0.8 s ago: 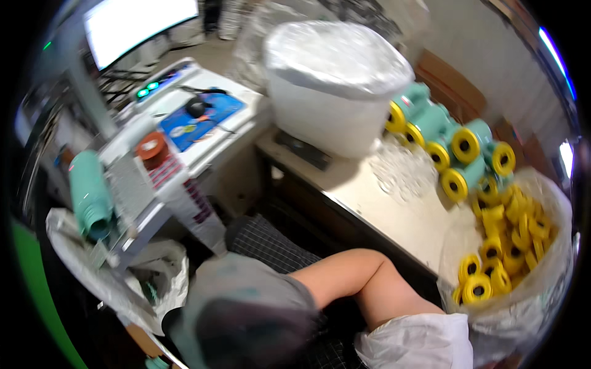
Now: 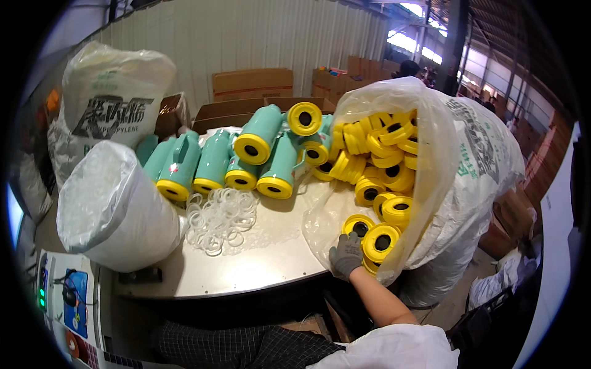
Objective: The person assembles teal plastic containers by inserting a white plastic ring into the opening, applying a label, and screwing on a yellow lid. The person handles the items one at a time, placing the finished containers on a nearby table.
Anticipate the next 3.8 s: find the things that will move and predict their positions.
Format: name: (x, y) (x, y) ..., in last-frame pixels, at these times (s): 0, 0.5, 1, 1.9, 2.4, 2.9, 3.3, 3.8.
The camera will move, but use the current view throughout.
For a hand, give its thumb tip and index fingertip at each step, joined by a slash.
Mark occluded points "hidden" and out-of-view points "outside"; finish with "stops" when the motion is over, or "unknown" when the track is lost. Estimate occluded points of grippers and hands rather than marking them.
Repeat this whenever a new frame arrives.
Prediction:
yellow screw lid with black center: (357, 230) (297, 234) (223, 332) (167, 341) (176, 348) (182, 325) (203, 298) (220, 108)
teal plastic container with handle: hidden hidden (166, 355) outside outside outside (196, 344) (224, 90)
right hand: (330, 248)/(341, 237) (295, 245)/(305, 232) (222, 329)/(216, 318) (189, 359)/(165, 333) (209, 368)/(183, 346) (189, 331)/(187, 332) (215, 292)/(201, 300) (232, 126)/(219, 128)

